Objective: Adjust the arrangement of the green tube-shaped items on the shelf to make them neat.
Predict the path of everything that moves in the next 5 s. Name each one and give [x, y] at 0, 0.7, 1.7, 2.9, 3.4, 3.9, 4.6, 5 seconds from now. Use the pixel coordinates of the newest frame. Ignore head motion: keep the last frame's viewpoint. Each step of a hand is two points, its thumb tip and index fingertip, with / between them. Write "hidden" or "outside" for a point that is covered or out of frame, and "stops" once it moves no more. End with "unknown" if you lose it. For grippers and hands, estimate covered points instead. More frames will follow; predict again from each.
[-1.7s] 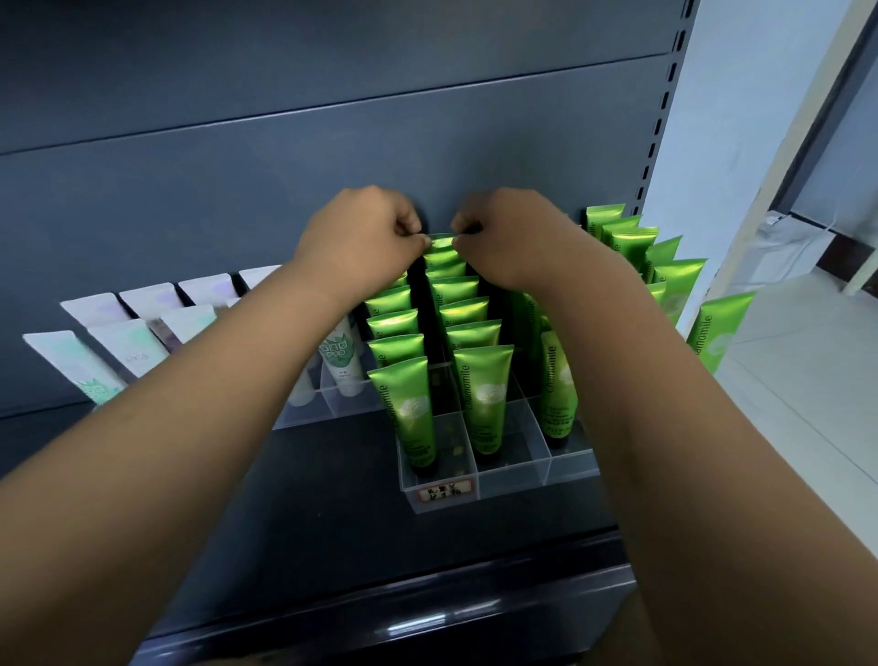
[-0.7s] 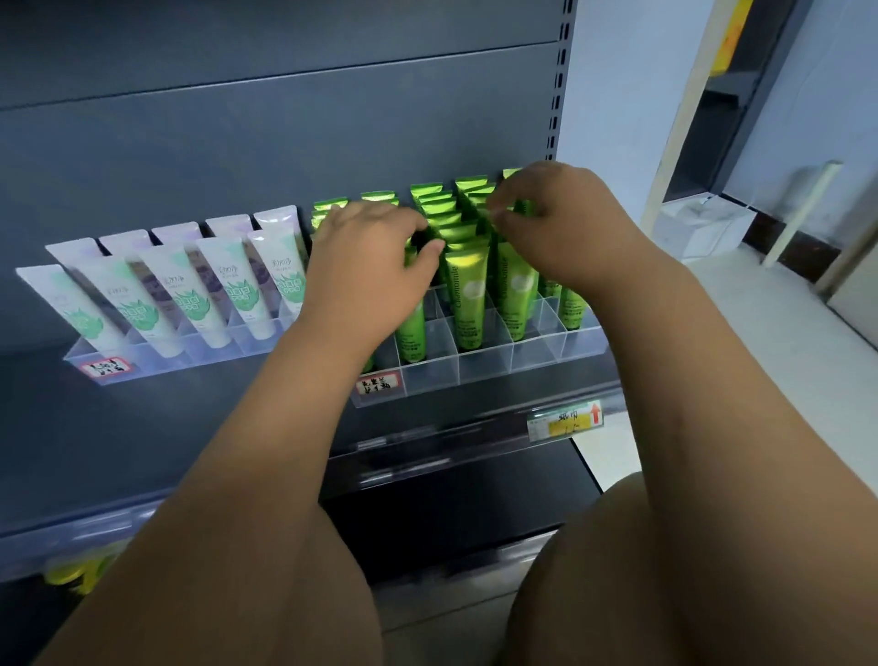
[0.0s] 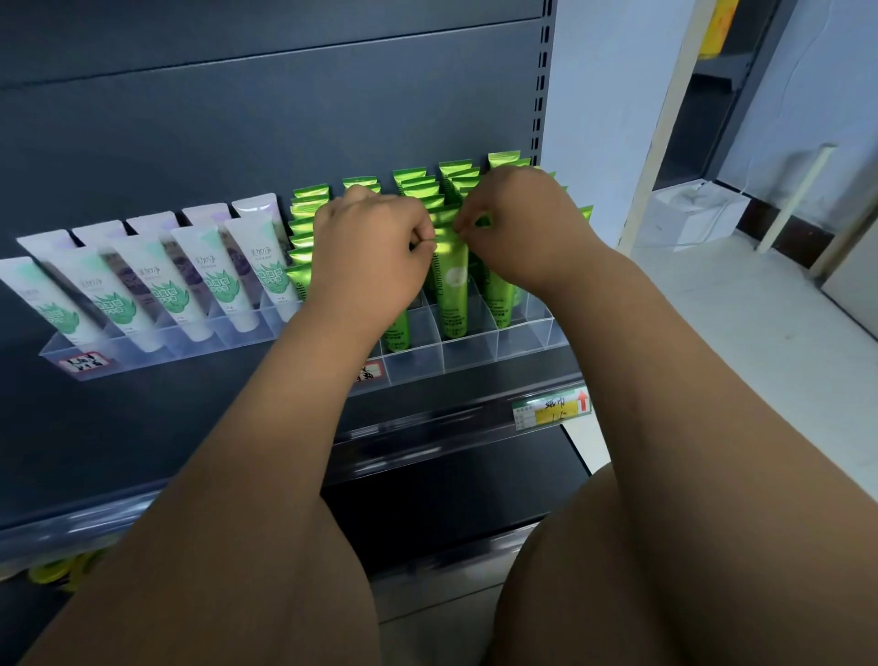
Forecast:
green tube: [444, 217] [445, 230] [440, 231] [429, 237] stops
left hand: [421, 239]/[428, 243] [416, 198]/[422, 205] [413, 217]/[420, 224] [413, 191]/[421, 198] [412, 205]/[422, 210] [406, 201]/[414, 207] [437, 234]/[430, 239] [420, 229]/[425, 240]
right hand: [477, 224]/[460, 233] [479, 200]/[466, 209] [459, 206]/[456, 214] [455, 184]/[453, 188] [458, 195]/[450, 201] [446, 196]/[445, 205] [459, 212]/[443, 223] [466, 215]/[456, 231]

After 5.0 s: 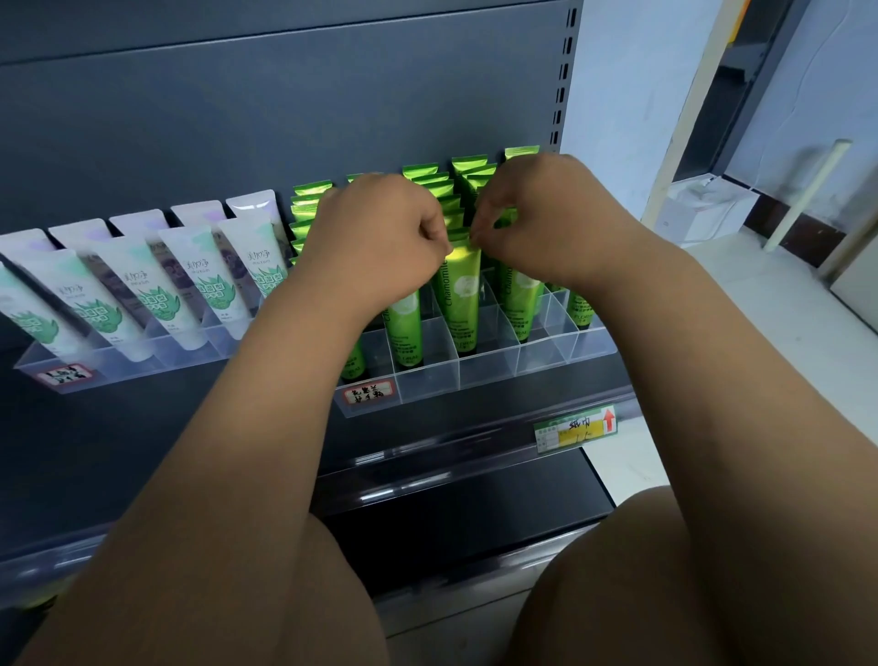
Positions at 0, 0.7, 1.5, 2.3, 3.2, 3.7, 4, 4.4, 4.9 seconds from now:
left hand: [438, 236]/[444, 248] [411, 189]/[409, 193] [411, 196]/[412, 195] [412, 191]/[413, 196] [409, 186]/[418, 189] [403, 161]/[410, 166] [410, 168]/[415, 167] [406, 172]/[413, 172] [403, 164]/[402, 166]
right hand: [491, 220]/[478, 237] [465, 175]/[459, 183] [464, 177]/[456, 186] [456, 181]/[448, 192] [456, 161]/[455, 171] [451, 146]/[459, 153] [451, 143]/[446, 143] [451, 150]/[443, 144] [445, 153]/[443, 147]

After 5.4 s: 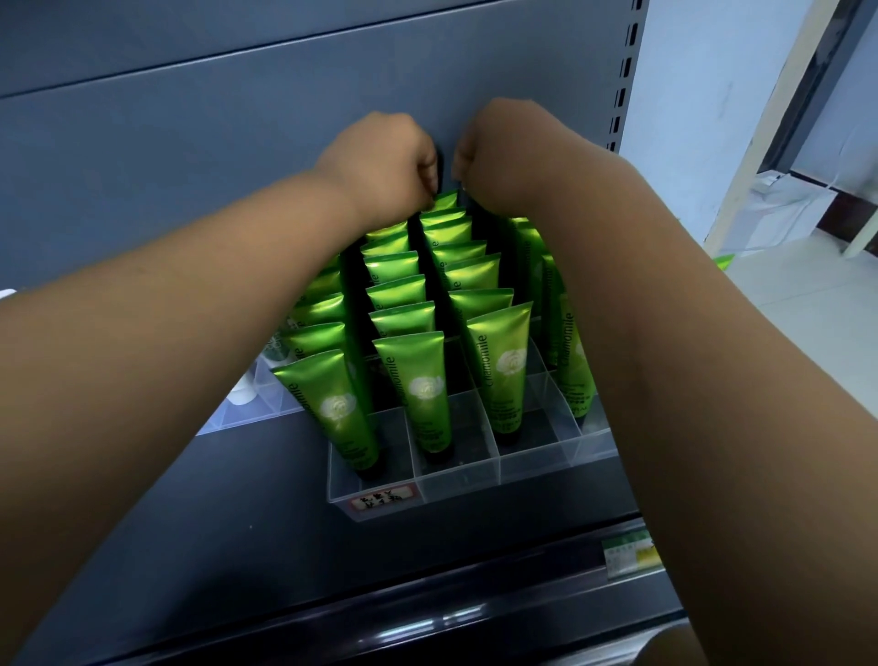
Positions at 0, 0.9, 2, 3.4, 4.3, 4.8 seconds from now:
green tube: [575, 365] [575, 365] [605, 351] [606, 356] [596, 350] [596, 350]
left hand: [422, 195]/[433, 190] [422, 170]/[410, 182] [605, 294]/[569, 251] [597, 289]/[602, 296] [567, 261]/[570, 263] [554, 263]/[566, 278]
right hand: [481, 157]/[468, 159] [447, 185]/[462, 196] [647, 273]/[622, 222] [669, 260]/[631, 278] [636, 238]/[617, 246] [619, 244]/[604, 249]

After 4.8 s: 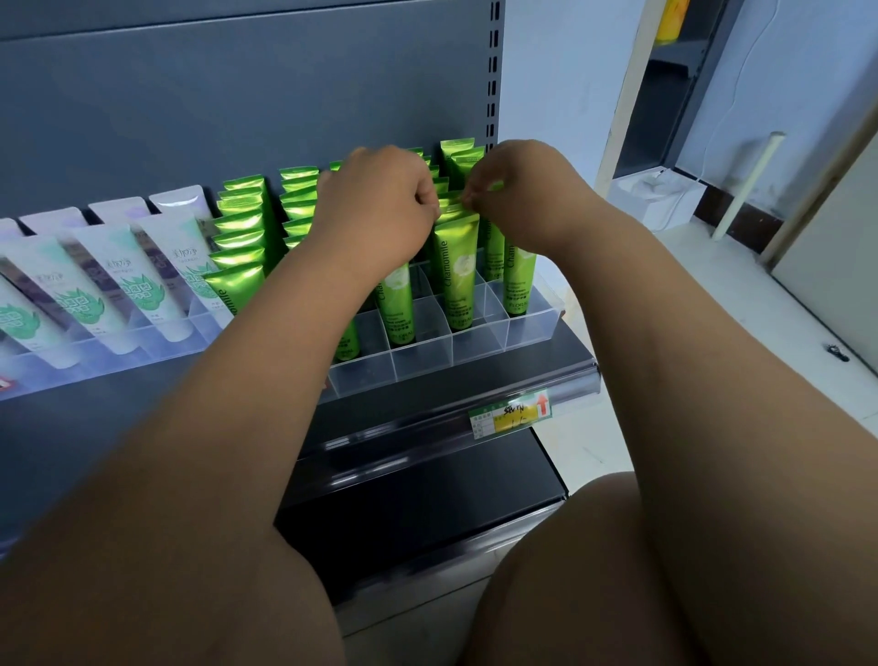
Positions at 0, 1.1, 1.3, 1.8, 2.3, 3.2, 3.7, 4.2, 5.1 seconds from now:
left hand: [423, 203]/[433, 214] [426, 209]/[439, 204] [424, 210]/[437, 206] [422, 207]/[436, 206] [392, 178]/[404, 176] [392, 173]/[428, 171] [394, 177]/[426, 178] [400, 147]/[407, 147] [395, 164]/[403, 165]
right hand: [469, 191]/[464, 197] [484, 193]/[462, 194] [481, 195]/[458, 195] [480, 194]/[458, 191] [482, 161]/[467, 160] [462, 158]/[463, 168] [458, 162]/[456, 171] [446, 128]/[448, 133] [436, 154]/[432, 156]

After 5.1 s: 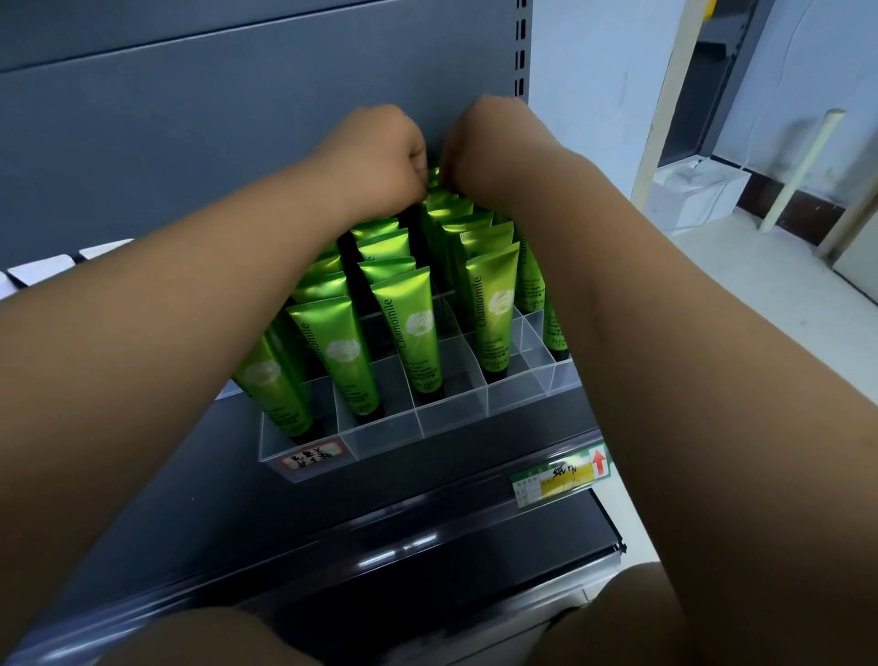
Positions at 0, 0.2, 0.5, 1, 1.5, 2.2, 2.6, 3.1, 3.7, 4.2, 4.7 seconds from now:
green tube: [554, 327] [554, 327] [554, 327] [554, 327] [554, 327] [554, 327] [554, 327] [574, 286] stops
left hand: [413, 184]/[422, 184] [410, 177]/[422, 181] [412, 148]/[382, 160] [452, 215]/[390, 220] [552, 249]/[514, 219] [582, 211]/[556, 206] [539, 184]/[525, 196] [570, 238]/[571, 230] [577, 234]/[581, 226] [532, 188]/[532, 195] [519, 204]/[528, 199]
right hand: [458, 168]/[454, 170] [464, 163]/[465, 173] [431, 137]/[436, 118] [510, 240]/[523, 190] [617, 225]/[600, 181] [613, 199]/[593, 198] [586, 196]/[580, 217] [596, 232]/[588, 228] [602, 225]/[592, 218] [603, 200]/[592, 205] [583, 182]/[572, 185]

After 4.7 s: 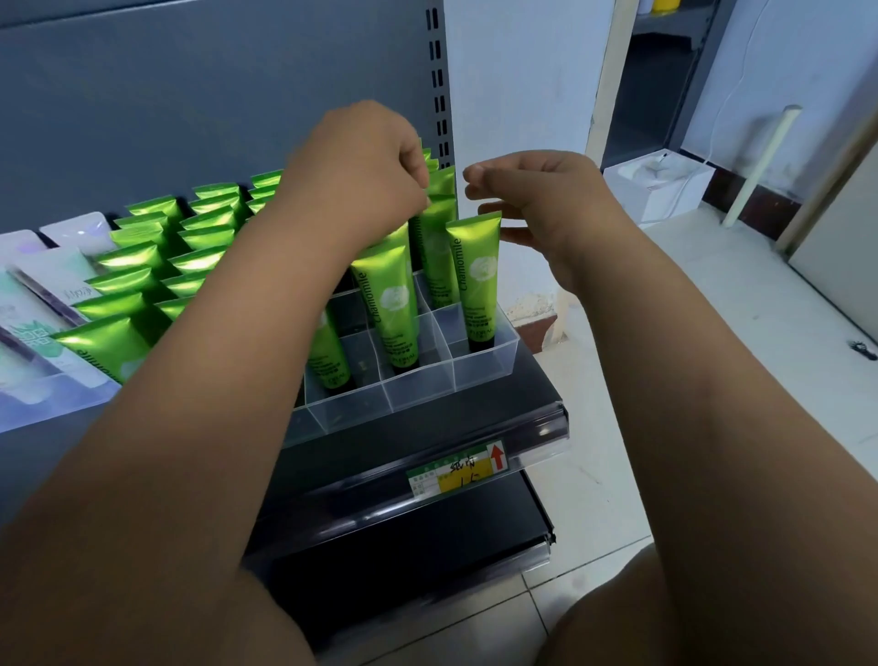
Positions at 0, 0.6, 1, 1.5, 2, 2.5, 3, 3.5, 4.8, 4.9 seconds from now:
green tube: [436, 240] [454, 212] stops
left hand: [418, 199]/[423, 194] [440, 191]/[446, 196] [444, 191]/[450, 197] [376, 140]/[394, 154] [420, 192]/[426, 180] [418, 187]/[425, 178] [399, 152]/[404, 148] [410, 156]/[412, 159] [404, 150]/[407, 151] [403, 149]/[406, 153]
right hand: [476, 177]/[470, 179] [479, 192]/[467, 184] [481, 198]/[471, 182] [497, 151]/[489, 152] [449, 174]/[446, 175] [456, 169]/[451, 169] [448, 133]/[456, 139] [433, 161]/[438, 164] [450, 164]/[438, 157] [451, 161]/[440, 155]

